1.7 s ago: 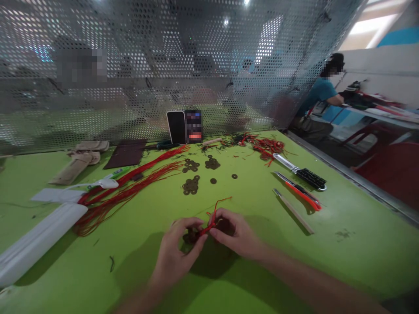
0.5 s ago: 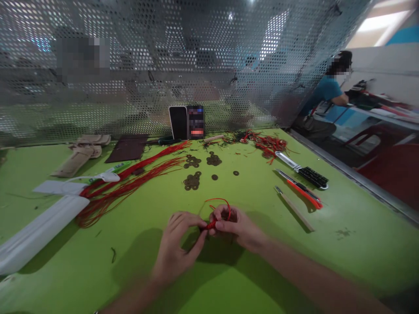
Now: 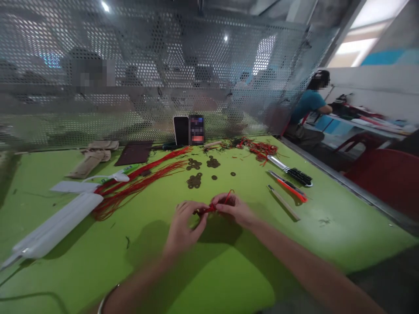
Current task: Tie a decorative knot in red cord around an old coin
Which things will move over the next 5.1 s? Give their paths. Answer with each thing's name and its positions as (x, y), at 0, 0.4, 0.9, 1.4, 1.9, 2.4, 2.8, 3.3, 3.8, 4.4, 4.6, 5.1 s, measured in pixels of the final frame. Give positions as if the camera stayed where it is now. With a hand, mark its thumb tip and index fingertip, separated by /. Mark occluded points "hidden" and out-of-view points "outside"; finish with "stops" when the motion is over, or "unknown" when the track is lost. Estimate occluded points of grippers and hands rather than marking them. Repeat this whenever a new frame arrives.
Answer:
red knotted cord with old coins attached: (207, 209) (206, 208) (198, 202) (199, 207) (204, 211) (204, 209) (201, 212) (200, 209) (200, 213) (203, 215) stops
left hand: (205, 216)/(208, 210) (209, 214)/(209, 207) (198, 206)/(200, 205) (203, 210)/(203, 205) (207, 216)/(207, 210) (205, 213)/(206, 210) (205, 213)/(205, 209) (204, 212)/(204, 208) (203, 214)/(205, 212) (206, 217)/(208, 217) (208, 217)/(211, 217) (209, 218)/(213, 217)
right hand: (215, 209)/(213, 205) (214, 210)/(212, 205) (210, 204)/(205, 208) (208, 212)/(208, 220) (224, 200)/(219, 206) (211, 203)/(208, 200) (205, 216)/(204, 211) (205, 214)/(201, 209) (205, 215)/(204, 214) (209, 216)/(205, 215) (209, 214)/(207, 215) (210, 215)/(209, 216)

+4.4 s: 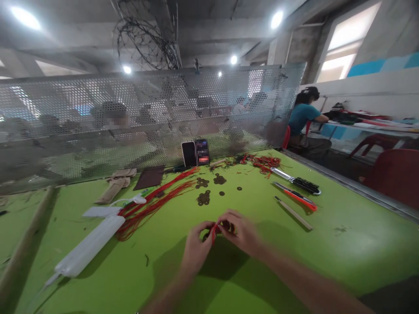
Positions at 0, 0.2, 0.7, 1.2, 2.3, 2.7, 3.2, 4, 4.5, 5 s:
red knotted cord with old coins attached: (215, 228) (215, 228) (216, 230) (220, 230) (212, 225) (207, 222) (201, 218) (202, 218) (217, 227) (215, 228)
left hand: (218, 229)/(220, 230) (219, 230)/(222, 230) (220, 230)/(224, 230) (221, 231)/(225, 232) (213, 222)/(214, 230) (210, 220)/(212, 224) (202, 216)/(205, 217) (206, 219)/(207, 218) (221, 232)/(224, 227) (219, 231)/(219, 229)
right hand: (219, 228)/(216, 228) (220, 227)/(218, 228) (221, 228)/(220, 229) (222, 225)/(220, 226) (245, 187)/(240, 187) (220, 236)/(225, 244) (227, 239)/(232, 246) (226, 238)/(232, 245) (219, 225)/(219, 228) (220, 227)/(223, 228)

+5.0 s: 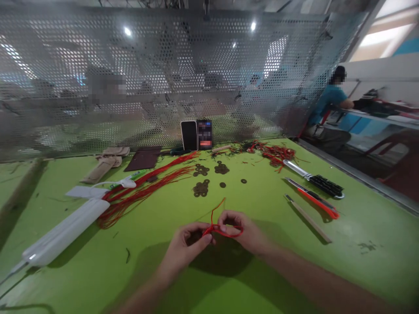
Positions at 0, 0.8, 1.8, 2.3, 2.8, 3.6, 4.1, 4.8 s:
red knotted cord with old coins attached: (210, 229) (211, 233) (213, 233) (213, 234) (213, 235) (215, 233) (222, 240) (220, 241)
left hand: (214, 236)/(214, 230) (212, 237)/(210, 234) (207, 237)/(213, 231) (208, 240)/(211, 234) (209, 240)/(215, 234) (212, 241)/(217, 229) (215, 249)/(217, 236) (213, 245)/(216, 237)
right hand: (216, 230)/(220, 230) (215, 234)/(218, 234) (219, 235)/(218, 233) (219, 239)/(219, 235) (219, 236)/(219, 235) (218, 237)/(219, 234) (226, 234)/(224, 237) (226, 234)/(224, 239)

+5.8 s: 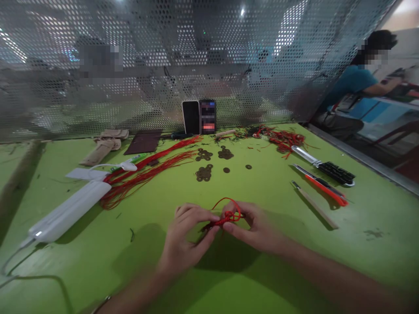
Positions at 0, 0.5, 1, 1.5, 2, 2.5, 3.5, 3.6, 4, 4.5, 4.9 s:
right hand: (223, 227)/(223, 224) (226, 217)/(225, 218) (224, 218)/(221, 221) (226, 223)/(220, 224) (227, 221)/(224, 222) (227, 219)/(224, 221) (225, 223)/(221, 226) (225, 223)/(221, 225) (222, 224)/(218, 229) (219, 223)/(218, 228) (220, 220)/(219, 223)

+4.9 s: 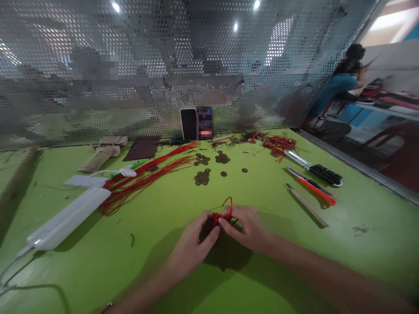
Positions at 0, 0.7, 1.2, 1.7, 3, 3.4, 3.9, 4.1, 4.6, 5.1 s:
red knotted cord with old coins attached: (217, 218) (217, 219) (212, 217) (211, 214) (214, 223) (215, 227) (216, 225) (218, 227) (203, 207) (195, 202)
left hand: (219, 226)/(223, 226) (214, 223)/(220, 225) (213, 222)/(218, 226) (210, 217)/(214, 218) (212, 225)/(217, 230) (215, 225)/(220, 229) (216, 228)/(220, 235) (217, 229)/(220, 235) (203, 209)/(207, 216) (196, 204)/(201, 204)
right hand: (218, 221)/(218, 225) (227, 218)/(227, 230) (218, 227)/(215, 236) (227, 240)/(233, 255) (231, 209)/(226, 210) (222, 227)/(216, 225) (223, 224)/(216, 219) (225, 210)/(223, 210) (218, 224)/(220, 227) (226, 232)/(231, 237)

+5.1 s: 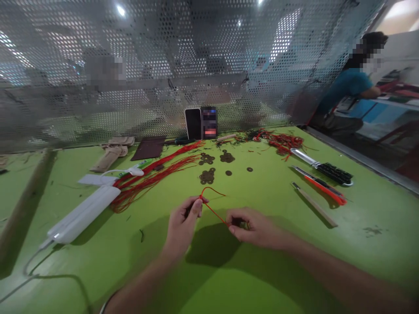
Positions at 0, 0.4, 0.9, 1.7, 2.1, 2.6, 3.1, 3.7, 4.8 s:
red knotted cord with old coins attached: (201, 200) (212, 209) (202, 201) (219, 217) (218, 212) (218, 217) (220, 218) (220, 217) (224, 222)
left hand: (202, 202)/(207, 203) (212, 212)/(217, 213) (201, 202)/(208, 203) (224, 224)/(229, 217) (219, 218)/(220, 209) (217, 223)/(216, 213) (216, 225)/(218, 219) (216, 222)/(221, 214) (219, 225)/(219, 218)
right hand: (232, 230)/(237, 234) (222, 221)/(223, 222) (225, 214)/(225, 230) (223, 214)/(223, 219) (231, 210)/(230, 216) (225, 215)/(223, 217) (228, 215)/(225, 219) (229, 218)/(227, 219) (228, 232)/(232, 221)

